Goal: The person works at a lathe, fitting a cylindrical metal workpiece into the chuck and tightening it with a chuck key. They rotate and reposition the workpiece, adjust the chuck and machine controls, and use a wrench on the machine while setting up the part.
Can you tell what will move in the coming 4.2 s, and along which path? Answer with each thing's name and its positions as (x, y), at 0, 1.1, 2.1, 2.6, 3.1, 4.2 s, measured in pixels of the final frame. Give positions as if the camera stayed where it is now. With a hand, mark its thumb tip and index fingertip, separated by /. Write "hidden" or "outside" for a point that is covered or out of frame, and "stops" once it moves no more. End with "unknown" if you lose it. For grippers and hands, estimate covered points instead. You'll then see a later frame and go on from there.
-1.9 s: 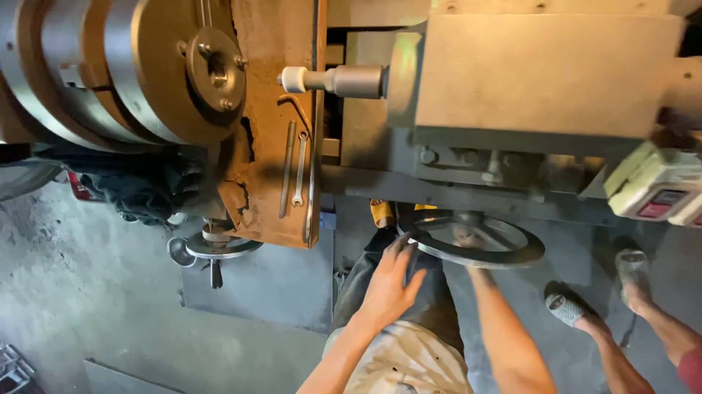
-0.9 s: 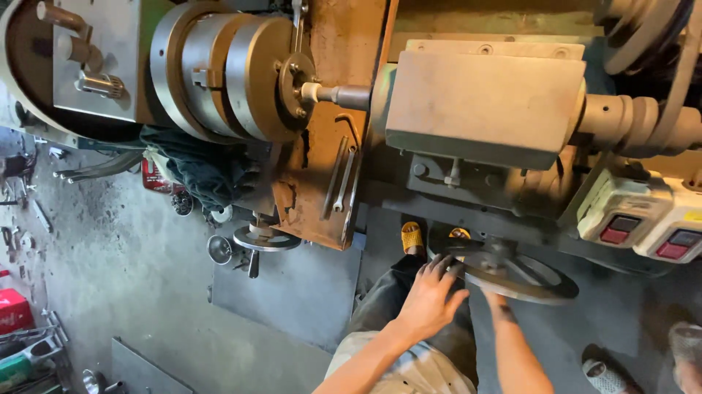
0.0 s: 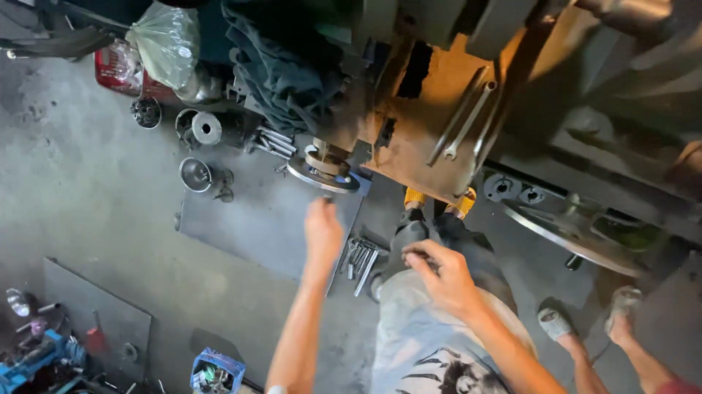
large spoked handwheel: (570, 239) (570, 239) (550, 247) (565, 265) (578, 263) (598, 336)
small handwheel with dial: (324, 173) (305, 211) (371, 248) (371, 248) (371, 248) (337, 227)
straight metal rod: (456, 116) (456, 116) (456, 116) (456, 116) (456, 116) (446, 201)
left hand: (334, 209)/(330, 204) (327, 233)/(324, 233) (348, 285)/(335, 281) (536, 332)/(535, 313) (380, 288)/(373, 285) (352, 242)/(343, 235)
right hand: (410, 260)/(403, 255) (385, 229)/(381, 225) (598, 249)/(599, 247) (616, 286)/(604, 291) (593, 304)/(576, 310) (419, 202)/(420, 197)

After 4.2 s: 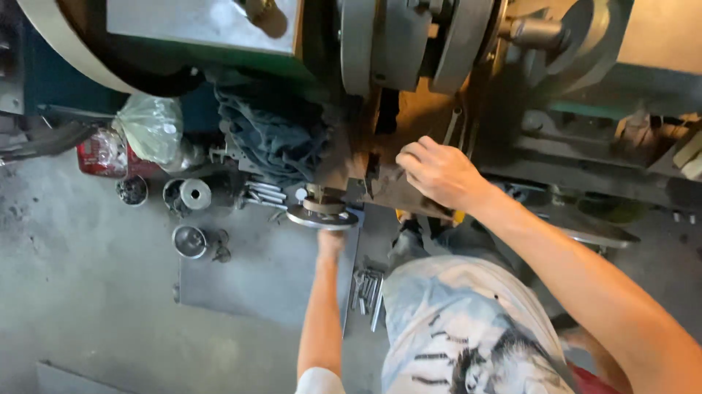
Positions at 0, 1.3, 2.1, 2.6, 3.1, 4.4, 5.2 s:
small handwheel with dial: (322, 214) (393, 268) (393, 268) (393, 268) (393, 268) (393, 268) (328, 190)
round lathe chuck with workpiece: (417, 42) (415, 64) (445, 57) (453, 65) (437, 71) (506, 40) outside
straight metal rod: (432, 164) (575, 60) (607, 51) (675, 29) outside outside (509, 203)
left hand: (338, 231)/(328, 225) outside outside (399, 56)/(373, 18) outside/(375, 14) (404, 47)/(378, 24) (312, 183)/(304, 188)
right hand: (407, 166)/(408, 160) (549, 45)/(555, 32) (577, 35)/(591, 28) (645, 15)/(620, 28) outside/(511, 0) outside/(596, 8) (499, 229)/(483, 196)

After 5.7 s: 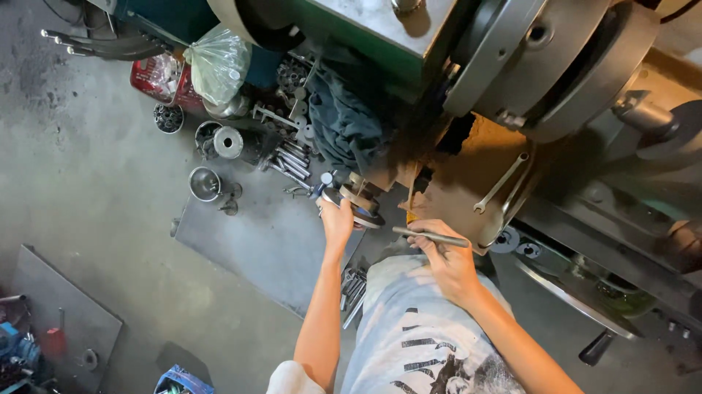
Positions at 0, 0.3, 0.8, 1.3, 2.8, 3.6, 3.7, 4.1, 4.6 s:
small handwheel with dial: (353, 208) (351, 220) (432, 275) (432, 275) (432, 275) (432, 275) (432, 275) (432, 275) (385, 246)
round lathe chuck with workpiece: (554, 63) (554, 63) (459, 124) (461, 121) (477, 114) (498, 106) (517, 107) (529, 107) (546, 73)
straight metal rod: (431, 236) (450, 253) (696, 117) (660, 119) (589, 42) (690, 32) (668, 71) (660, 80) (694, 240)
left hand: (352, 201)/(333, 197) (337, 201)/(318, 212) (449, 56)/(427, 61) (414, 181)/(401, 158) (470, 45)/(447, 61) (475, 52)/(453, 44) (467, 84)/(454, 64) (461, 115)/(444, 83) (420, 176)/(418, 152)
right hand: (416, 232)/(408, 232) (435, 247)/(424, 245) (670, 105)/(660, 105) (640, 115)/(635, 119) (576, 38)/(568, 68) (658, 35)/(643, 50) (647, 65)/(643, 77) (638, 81)/(632, 96) (693, 224)/(678, 215)

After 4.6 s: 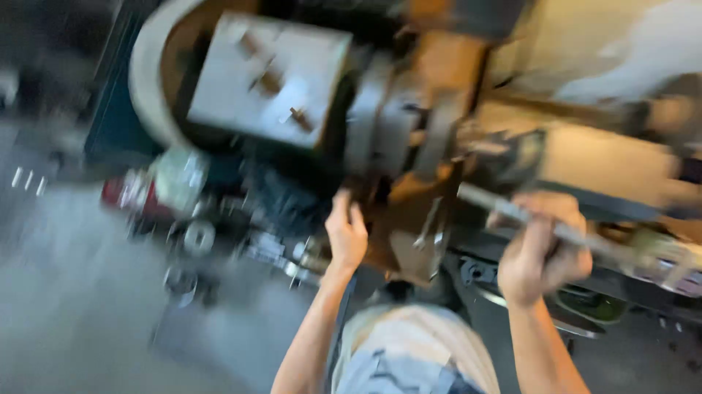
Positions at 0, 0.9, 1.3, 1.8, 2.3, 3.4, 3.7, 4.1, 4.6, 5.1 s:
small handwheel with dial: (327, 276) (306, 259) (358, 310) (358, 310) (358, 310) (306, 243) (298, 267) (384, 324) stops
round lathe chuck with workpiece: (400, 123) (400, 123) (395, 143) (398, 155) (387, 163) (375, 116) (375, 116) (376, 158) (374, 162) (386, 156)
straight metal rod: (543, 224) (382, 265) (540, 164) (513, 123) (516, 124) (369, 249) (388, 269) (525, 116) (521, 128) (546, 128)
left hand: (354, 206)/(347, 186) (294, 253)/(278, 259) (375, 107)/(358, 92) (353, 179)/(331, 158) (369, 110)/(348, 100) (299, 232)/(285, 234) (299, 249)/(288, 254) (361, 102)/(342, 105) (350, 227)/(336, 209) (364, 148)/(343, 130)
right hand: (540, 212)/(528, 206) (368, 263)/(362, 263) (503, 143)/(501, 144) (498, 124)/(498, 125) (498, 124)/(496, 127) (355, 248)/(349, 248) (374, 267)/(365, 267) (509, 113)/(507, 117) (505, 130)/(503, 135) (530, 124)/(523, 128)

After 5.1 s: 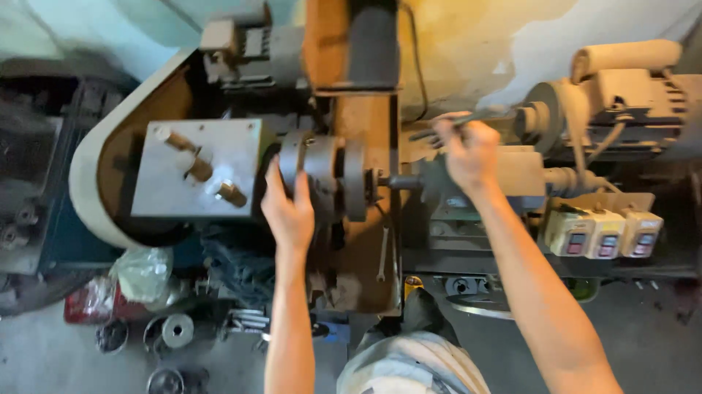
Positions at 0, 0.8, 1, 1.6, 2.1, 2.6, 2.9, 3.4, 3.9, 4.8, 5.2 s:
small handwheel with dial: (316, 328) (273, 285) (286, 279) (298, 343) (298, 343) (298, 343) (298, 343) (272, 300) (273, 291) (278, 359) (278, 359)
round lathe chuck with workpiece: (324, 177) (335, 123) (335, 123) (300, 183) (311, 179) (312, 183) (305, 186) (317, 141) (317, 141) (323, 161) (317, 174)
straight metal rod: (450, 125) (320, 283) (323, 282) (407, 200) (410, 129) (406, 130) (413, 133) (337, 265) (318, 269) (425, 121) (409, 139)
left hand: (300, 175)/(278, 162) (277, 270)/(260, 279) (279, 272)/(267, 277) (289, 181)/(266, 163) (287, 186)/(266, 172) (287, 149)/(271, 138) (283, 192)/(262, 174) (260, 294)/(249, 305) (273, 286)/(249, 289) (298, 115)/(285, 120) (303, 229)/(284, 218)
right hand: (436, 125)/(432, 129) (308, 283)/(304, 286) (312, 283)/(308, 287) (382, 196)/(377, 194) (399, 133)/(398, 135) (395, 132)/(395, 135) (405, 130)/(400, 134) (322, 270)/(319, 271) (304, 273)/(300, 274) (409, 127)/(409, 127) (398, 141)/(399, 144)

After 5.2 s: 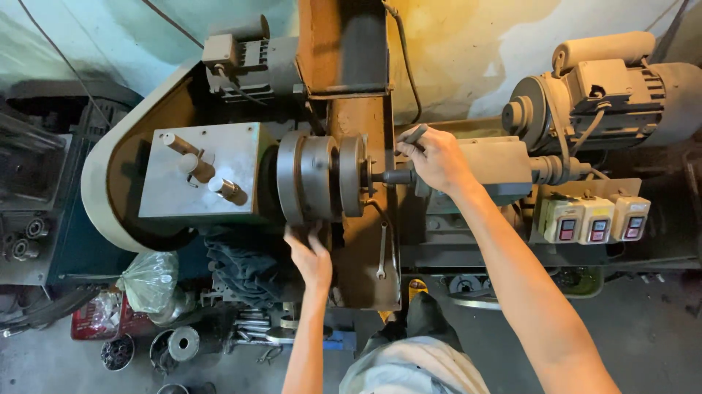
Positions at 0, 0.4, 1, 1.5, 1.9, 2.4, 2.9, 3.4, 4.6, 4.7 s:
small handwheel with dial: (285, 334) (285, 334) (285, 334) (264, 307) (286, 303) (304, 334) stops
round lathe chuck with workpiece: (322, 177) (321, 177) (340, 144) (340, 144) (340, 144) (328, 176) (326, 185) (326, 184) (332, 181) (331, 180)
straight metal rod: (410, 140) (410, 133) (426, 249) (326, 287) (337, 285) (423, 129) (422, 144) (430, 136) (371, 114) (369, 117)
left hand: (310, 231)/(292, 221) (299, 141)/(280, 132) (282, 290)/(269, 285) (279, 292)/(259, 296) (277, 287)/(263, 302) (310, 126)/(294, 134) (318, 249)/(299, 235) (301, 146)/(291, 137) (301, 139)/(292, 149) (302, 136)/(292, 146)
right hand: (400, 143)/(401, 145) (397, 139)/(398, 141) (418, 247)/(407, 246) (313, 294)/(307, 294) (326, 287)/(319, 289) (411, 132)/(408, 133) (410, 149)/(413, 154) (413, 137)/(412, 140) (363, 116)/(371, 134) (365, 115)/(371, 131)

